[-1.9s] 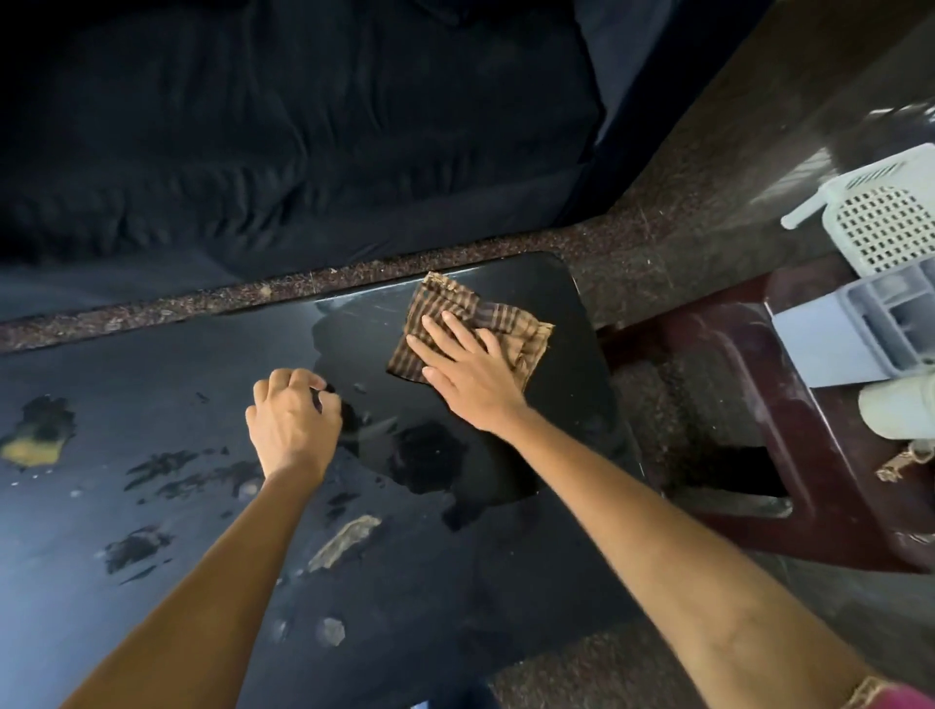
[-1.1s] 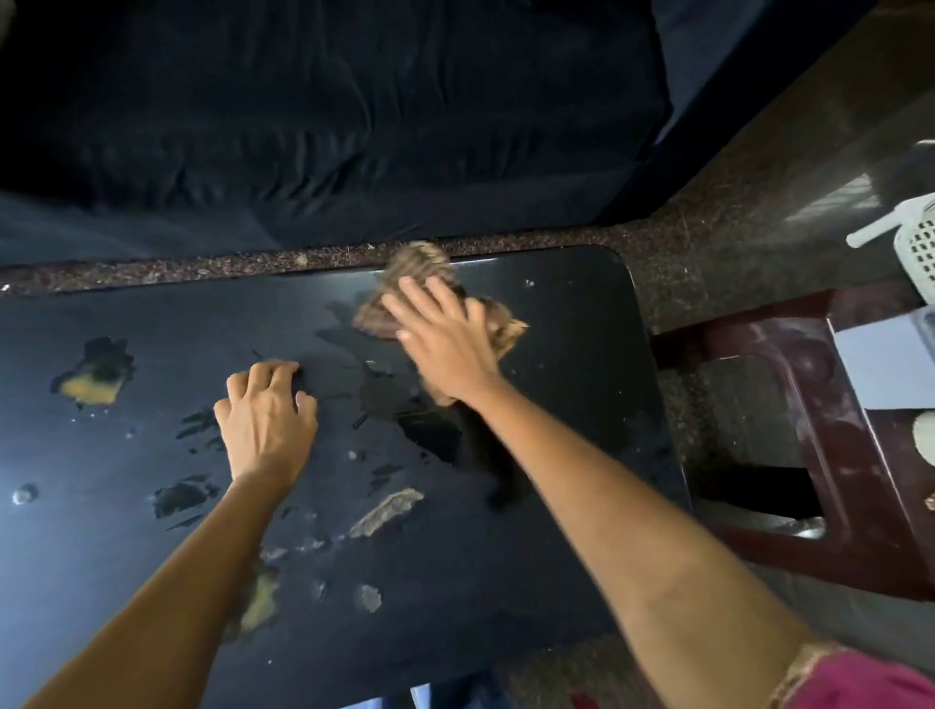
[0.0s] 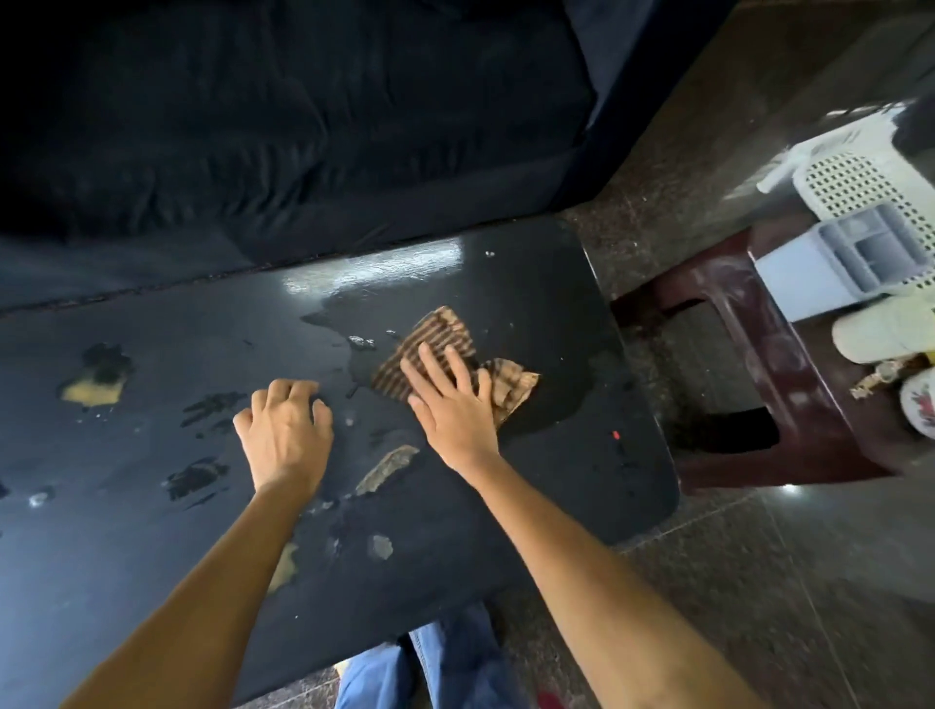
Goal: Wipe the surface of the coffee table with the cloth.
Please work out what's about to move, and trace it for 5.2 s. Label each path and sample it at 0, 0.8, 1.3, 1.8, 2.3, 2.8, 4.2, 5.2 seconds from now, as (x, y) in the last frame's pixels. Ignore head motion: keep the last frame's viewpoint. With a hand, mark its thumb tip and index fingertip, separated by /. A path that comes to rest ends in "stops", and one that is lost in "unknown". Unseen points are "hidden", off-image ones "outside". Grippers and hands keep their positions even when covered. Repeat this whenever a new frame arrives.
brown checkered cloth: (450, 365) (599, 416) (559, 432) (587, 362) (540, 360) (533, 301) (610, 320) (497, 489)
left hand: (310, 403)/(309, 391) (344, 461)/(344, 440) (377, 461)/(376, 440) (372, 430)/(368, 413) (372, 410)/(370, 397) (333, 379)/(323, 367) (339, 384)/(312, 364) (343, 483)/(349, 474)
right hand: (415, 400)/(411, 370) (559, 435)/(559, 400) (530, 465)/(520, 430) (560, 377)/(556, 343) (503, 395)/(493, 365) (499, 328)/(486, 297) (575, 333)/(574, 304) (470, 542)/(452, 505)

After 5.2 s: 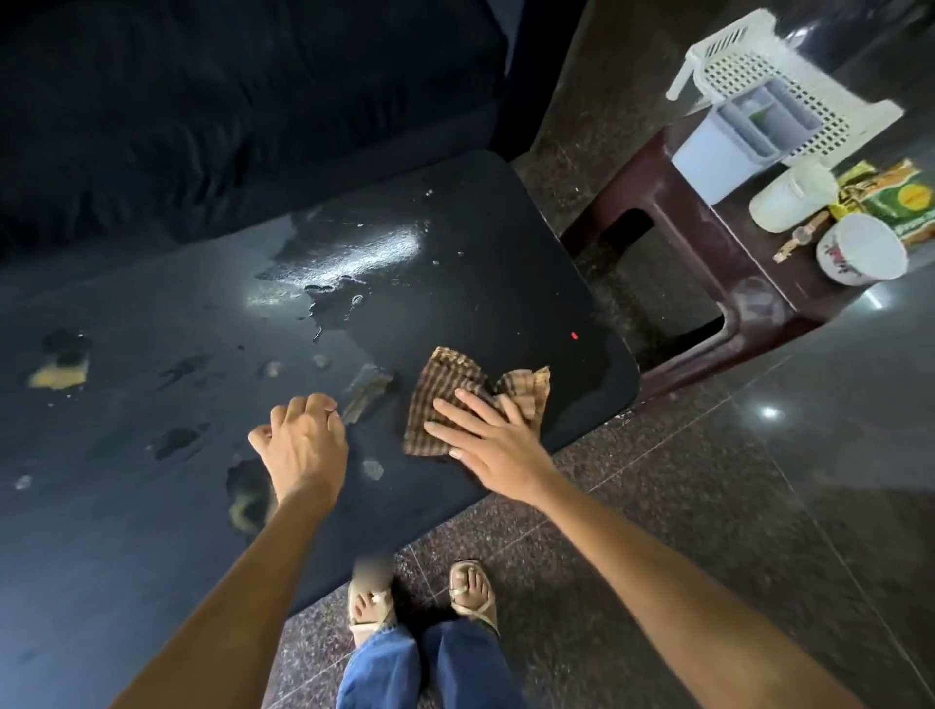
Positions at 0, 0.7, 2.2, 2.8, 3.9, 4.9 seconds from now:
brown checkered cloth: (470, 401) (605, 349) (509, 383) (455, 419) (419, 423) (226, 455)
left hand: (322, 414)/(327, 409) (364, 424)/(365, 420) (218, 486)/(223, 482) (92, 571)/(110, 560) (130, 575)/(146, 566) (57, 519)/(79, 509)
right hand: (454, 451)/(432, 424) (575, 376)/(567, 344) (466, 403)/(467, 373) (412, 427)/(422, 393) (394, 459)/(381, 424) (201, 518)/(175, 487)

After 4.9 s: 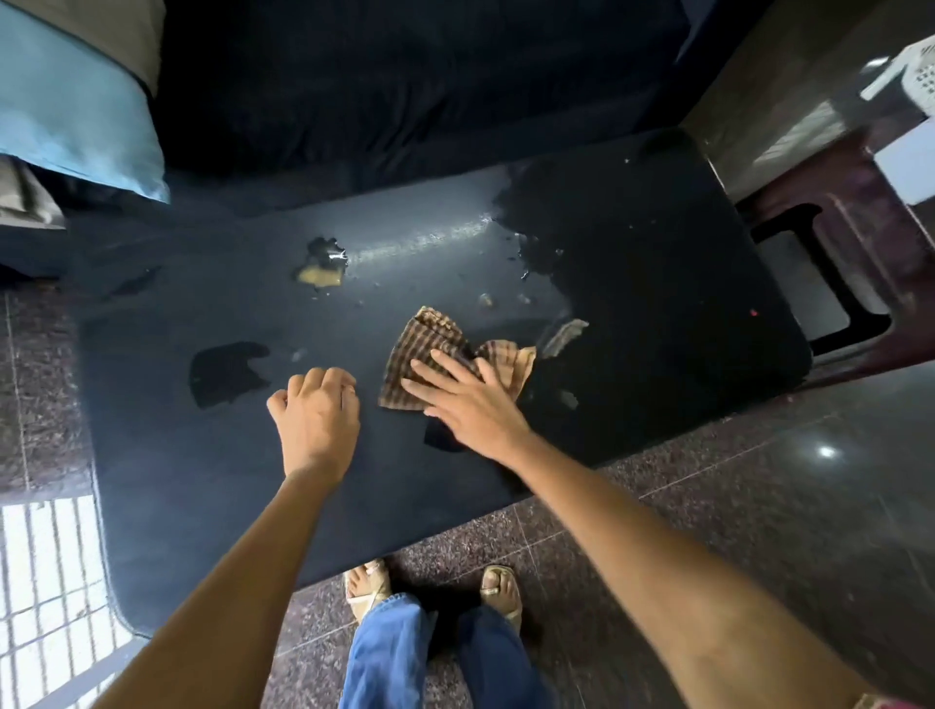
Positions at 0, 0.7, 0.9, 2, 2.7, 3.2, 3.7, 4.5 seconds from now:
brown checkered cloth: (450, 364) (509, 292) (533, 297) (508, 216) (384, 200) (558, 157) (417, 191) (576, 162)
left hand: (337, 388)/(344, 385) (304, 372)/(312, 370) (316, 362)/(326, 361) (329, 333)/(320, 307) (341, 328)/(315, 304) stops
right hand: (427, 413)/(406, 384) (486, 324)/(474, 292) (484, 288)/(500, 257) (460, 218)/(472, 182) (346, 221)/(336, 197) (521, 152)/(518, 155) (368, 191)/(363, 179) (542, 167)/(540, 151)

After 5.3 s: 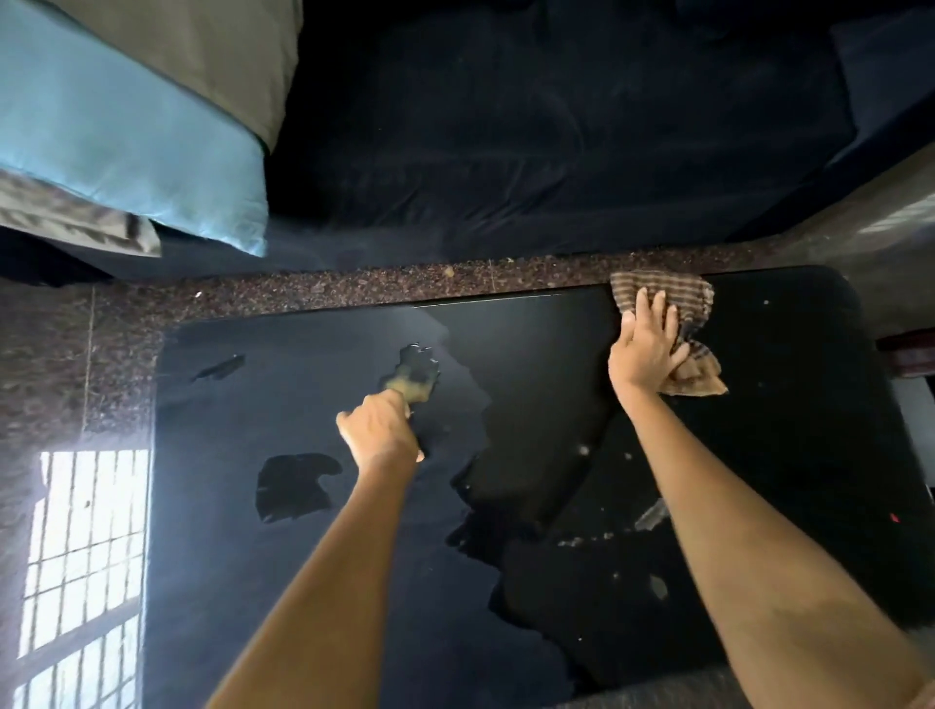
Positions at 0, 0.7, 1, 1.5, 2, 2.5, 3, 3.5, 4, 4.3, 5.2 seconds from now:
brown checkered cloth: (671, 327) (535, 355) (343, 380) (360, 395) (374, 353) (282, 331) (177, 372) (320, 401) (378, 432) (201, 486) (190, 413)
left hand: (407, 450)/(401, 423) (265, 429)/(250, 477) (197, 461)/(195, 499) (164, 479)/(164, 502) (103, 475)/(110, 489) (107, 474)/(121, 490) (73, 510)/(90, 528) (71, 531)/(95, 543) (101, 571)/(122, 578) (111, 626)/(125, 634) (41, 621)/(61, 634)
right hand: (631, 320)/(645, 292) (500, 357)/(506, 326) (296, 417)/(297, 379) (310, 396)/(323, 354) (331, 350)/(344, 316) (269, 359)/(244, 328) (140, 418)/(118, 386) (266, 400)/(287, 362) (340, 458)/(341, 418) (154, 528)/(145, 483) (143, 442)/(139, 397)

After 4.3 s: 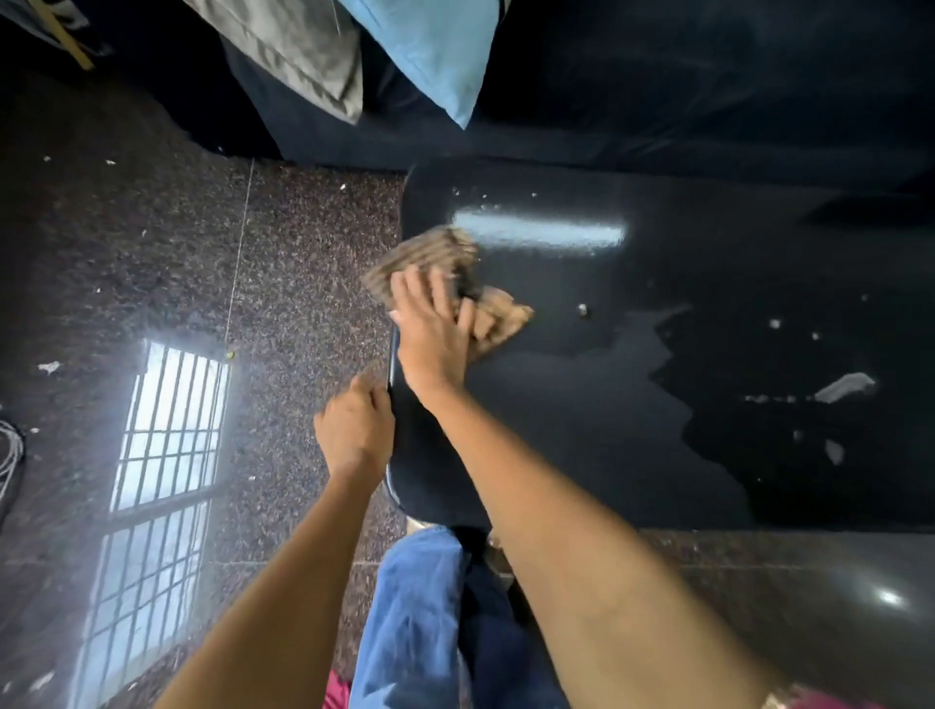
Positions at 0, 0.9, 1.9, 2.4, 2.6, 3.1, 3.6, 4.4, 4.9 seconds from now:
brown checkered cloth: (446, 288) (440, 226) (451, 300) (608, 327) (510, 312) (710, 332) (572, 327) (481, 356) (438, 416)
left hand: (372, 383)/(371, 399) (320, 365)/(323, 386) (366, 370)/(364, 382) (372, 372)/(370, 381) (376, 369)/(370, 382) (374, 382)/(372, 382) (374, 382)/(370, 391) (283, 400)/(300, 406) (318, 420)/(331, 426)
right hand: (405, 314)/(399, 277) (398, 243)/(397, 205) (409, 337)/(404, 299) (558, 326)/(580, 282) (465, 340)/(463, 302) (657, 319)/(685, 285) (542, 365)/(531, 329) (447, 389)/(448, 344) (386, 439)/(395, 394)

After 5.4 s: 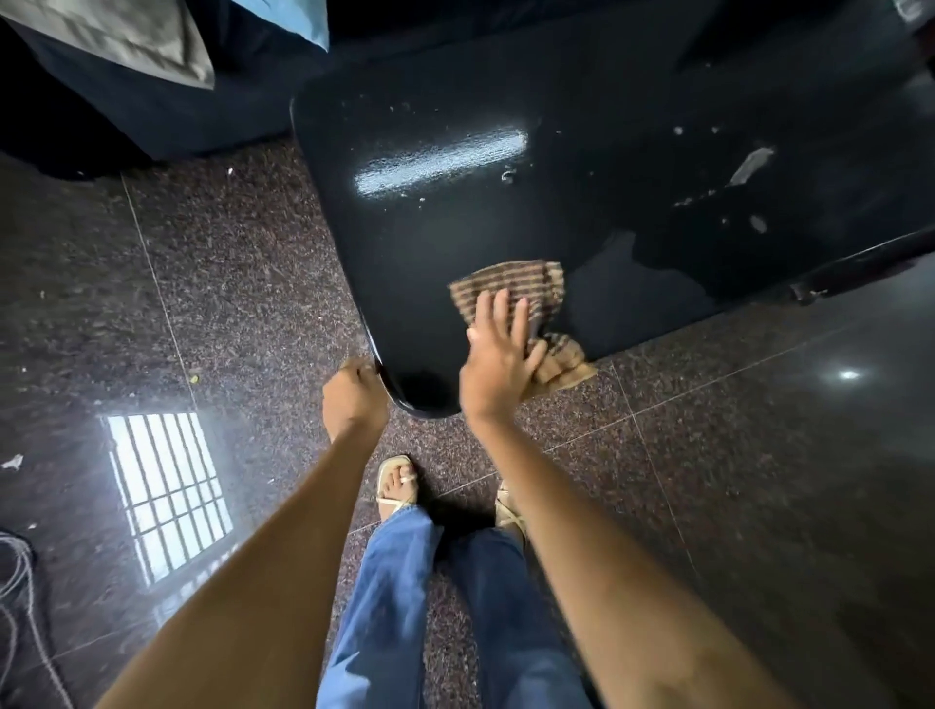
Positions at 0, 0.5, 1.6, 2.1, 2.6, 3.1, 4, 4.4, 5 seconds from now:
brown checkered cloth: (522, 319) (477, 359) (588, 304) (659, 270) (530, 307) (576, 282) (620, 288) (832, 209) (875, 168)
left hand: (357, 368)/(368, 368) (335, 377)/(344, 376) (364, 387)/(369, 387) (446, 335)/(428, 324) (438, 317)/(432, 305) (425, 294)/(422, 285) (566, 263)/(556, 257) (623, 247)/(611, 242) (621, 203)/(610, 199)
right hand: (479, 341)/(484, 294) (475, 411)/(440, 373) (547, 323)/(550, 284) (626, 299)/(615, 270) (509, 353)/(490, 326) (536, 311)/(530, 274) (614, 337)/(587, 306) (791, 221)/(798, 187) (838, 200)/(831, 166)

